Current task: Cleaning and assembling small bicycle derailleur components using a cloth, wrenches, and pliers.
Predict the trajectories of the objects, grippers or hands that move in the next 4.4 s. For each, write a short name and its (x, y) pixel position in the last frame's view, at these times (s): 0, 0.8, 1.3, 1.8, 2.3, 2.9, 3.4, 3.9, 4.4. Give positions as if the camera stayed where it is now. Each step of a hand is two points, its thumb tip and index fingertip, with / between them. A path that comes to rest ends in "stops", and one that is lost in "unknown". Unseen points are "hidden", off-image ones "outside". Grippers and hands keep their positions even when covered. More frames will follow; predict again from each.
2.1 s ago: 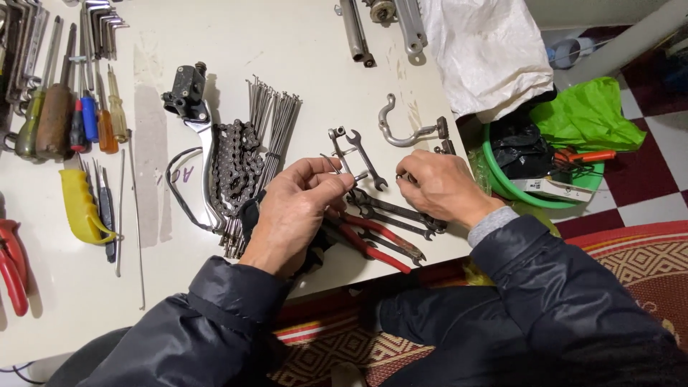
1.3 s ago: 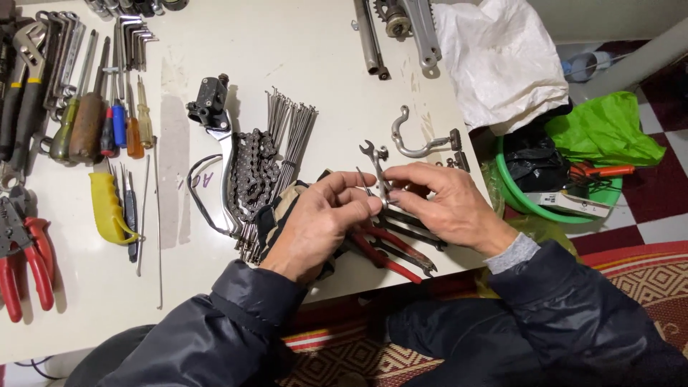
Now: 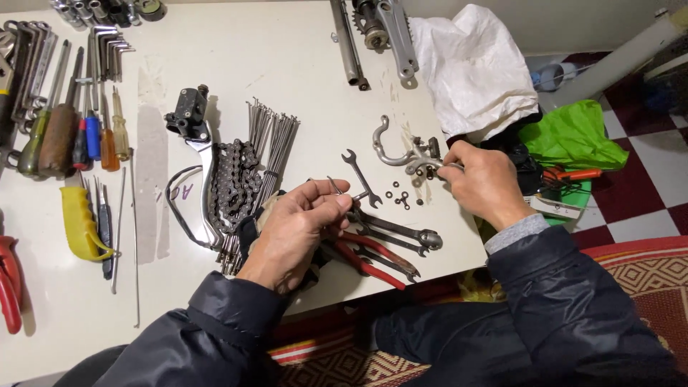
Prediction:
brake pivot bolt: (358, 197) (349, 193) (346, 190) (351, 190) (353, 193) (351, 197) (345, 192) stops
silver brake caliper arm with cable bolt: (419, 160) (371, 146) (364, 146) stops
thin wire brake spring: (335, 186) (324, 182) (314, 180) (317, 179) (324, 181) (322, 179) (311, 176) stops
small metal washer: hidden hidden hidden hidden (351, 198) (354, 197) (372, 174) (386, 178) hidden
left hand: (347, 197)/(346, 188) (337, 196)/(340, 187) (329, 192)/(338, 180) (335, 193)/(341, 177) (339, 200)/(344, 182) (345, 190)/(346, 188) (335, 183)/(339, 184) (324, 183)/(331, 186) (328, 185)/(336, 184)
right hand: (445, 172)/(446, 167) (386, 145)/(383, 142) (361, 196)/(354, 165) (356, 215)/(344, 181) (358, 212)/(351, 183) (358, 210)/(354, 192) (378, 176)/(372, 165) (374, 178)/(381, 175) (365, 200)/(354, 182)

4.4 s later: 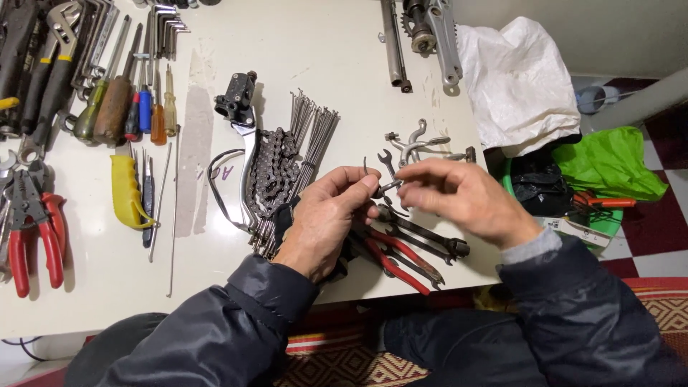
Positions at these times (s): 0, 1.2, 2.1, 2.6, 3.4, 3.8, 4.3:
brake pivot bolt: (386, 187) (391, 181) (388, 180) (381, 176) (390, 186) (389, 196) (398, 195)
thin wire brake spring: (365, 167) (379, 157) (408, 153) (410, 154) hidden hidden hidden
left hand: (373, 179)/(379, 179) (376, 182)/(375, 170) (370, 180)/(376, 169) (366, 177)/(370, 168) (375, 186)/(380, 175) (370, 178)/(390, 186) (380, 204)/(392, 204)
right hand: (407, 198)/(395, 179) (395, 205)/(394, 192) (423, 193)/(422, 179) (424, 194)/(429, 182) (408, 189)/(398, 171) (414, 181)/(407, 176) (416, 180)/(407, 172)

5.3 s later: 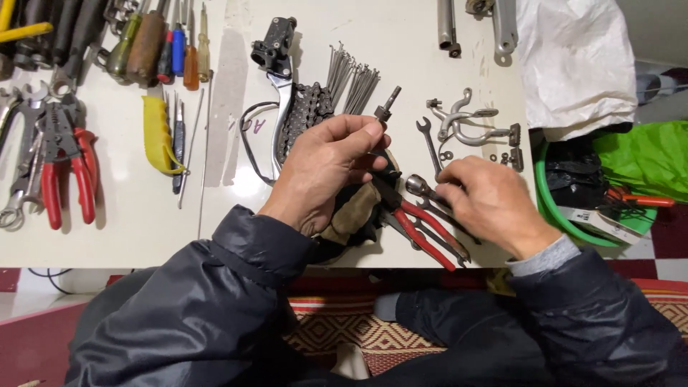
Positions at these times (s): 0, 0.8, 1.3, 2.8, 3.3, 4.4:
brake pivot bolt: (387, 105) (386, 106) (355, 95) (389, 150) (372, 146) (371, 147)
red-handled pliers: (412, 217) (412, 217) hidden (446, 189) (453, 204) (426, 188)
dark socket wrench: (436, 199) (426, 190) (420, 185) (420, 185) (420, 185) hidden
left hand: (373, 130)/(382, 132) (371, 130)/(382, 130) (339, 117)/(350, 113) (377, 165)/(379, 171) (364, 161)/(363, 164) (363, 163)/(362, 165)
right hand: (445, 188)/(445, 185) (407, 200)/(404, 192) (365, 195)/(363, 182) (444, 210)/(447, 191) (455, 218)/(460, 205) (423, 198)/(434, 192)

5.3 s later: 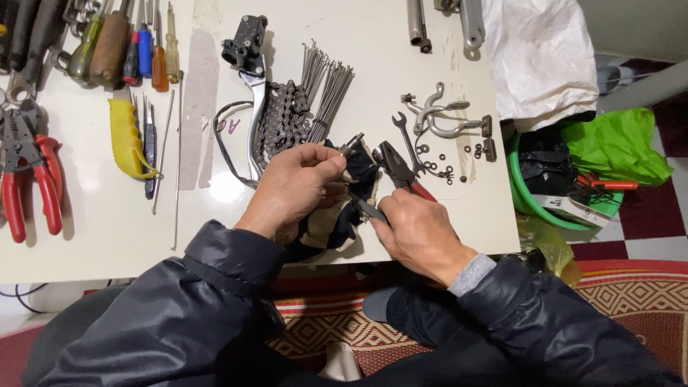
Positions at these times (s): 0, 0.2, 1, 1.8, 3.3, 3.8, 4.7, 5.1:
brake pivot bolt: (350, 145) (349, 144) (361, 138) (353, 124) (372, 147) (352, 126) (371, 151) (375, 181)
black and beige striped cloth: (333, 218) (333, 218) (337, 214) (385, 165) (392, 176) (369, 180) (399, 146) (391, 173)
dark flat open-end wrench: (368, 209) (379, 201) hidden (396, 241) stops
left hand: (339, 162)/(339, 163) (341, 161)/(340, 163) (351, 160)/(352, 158) (345, 147)/(346, 149) (363, 166)/(364, 155) (342, 144)/(343, 140) (362, 165)/(365, 159) (370, 188)/(375, 181)
right hand: (374, 222)/(384, 213) (385, 223)/(401, 220) (368, 201)/(367, 184) (420, 147)/(415, 125) (436, 156)/(424, 141) (403, 191)/(392, 180) (413, 168)/(400, 153) (395, 187)/(390, 177)

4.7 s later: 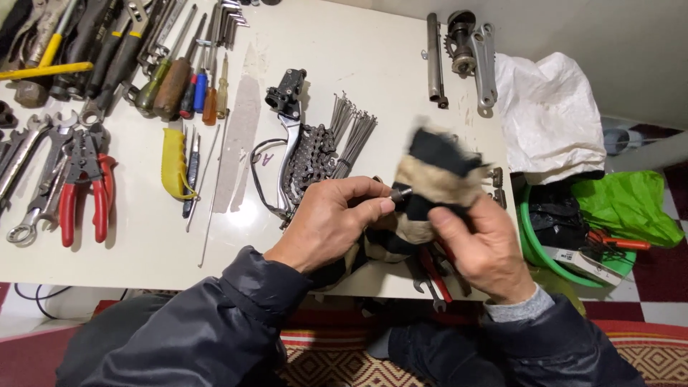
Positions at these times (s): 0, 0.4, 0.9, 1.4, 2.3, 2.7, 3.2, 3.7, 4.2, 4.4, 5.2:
brake pivot bolt: (399, 195) (400, 221) hidden hidden (398, 222) (400, 221) (402, 226) (401, 223) (402, 231) (402, 229) (402, 222)
black and beige striped cloth: (425, 193) (415, 215) (408, 235) (396, 246) (409, 243) (406, 244) (404, 244) (407, 247) (405, 246) (403, 247) (396, 255)
left hand: (390, 206)/(392, 201) (395, 227)/(399, 221) (392, 230)/(395, 215) (387, 235)/(382, 236) (388, 227)/(389, 218) (393, 227)/(394, 218) (395, 230)/(399, 221) (397, 229)/(399, 215) (397, 238)/(401, 234) (393, 236)/(393, 232) (346, 216)/(343, 208)
right hand: (435, 213)/(425, 199) (418, 228)/(414, 219) (419, 237)/(409, 236) (414, 244)/(404, 239) (436, 213)/(421, 210) (428, 229)/(413, 226) (414, 236)/(410, 221) (441, 242)/(424, 223) (420, 245)/(415, 228) (421, 249)/(415, 239) (434, 231)/(425, 229)

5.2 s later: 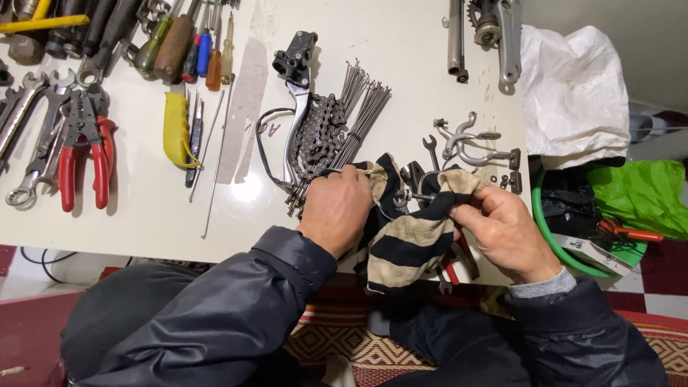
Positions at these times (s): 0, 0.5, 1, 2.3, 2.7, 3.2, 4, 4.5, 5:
black and beige striped cloth: (406, 231) (406, 231) (399, 246) (403, 255) (431, 233) (428, 236) (434, 259) (430, 257) (432, 240)
left hand: (355, 190)/(352, 181) (379, 177)/(368, 177) (401, 223)/(391, 234) (412, 216)/(398, 236) (400, 198)/(397, 218) (410, 208)/(410, 210) (413, 213)/(418, 204) (411, 217)/(398, 217) (401, 202)/(412, 205)
right hand: (449, 207)/(440, 205) (447, 213)/(435, 207) (437, 210)/(428, 209) (442, 219)/(434, 220) (496, 178)/(484, 175) (442, 208)/(439, 187) (439, 212)/(427, 227) (439, 213)/(432, 220) (481, 192)/(467, 188)

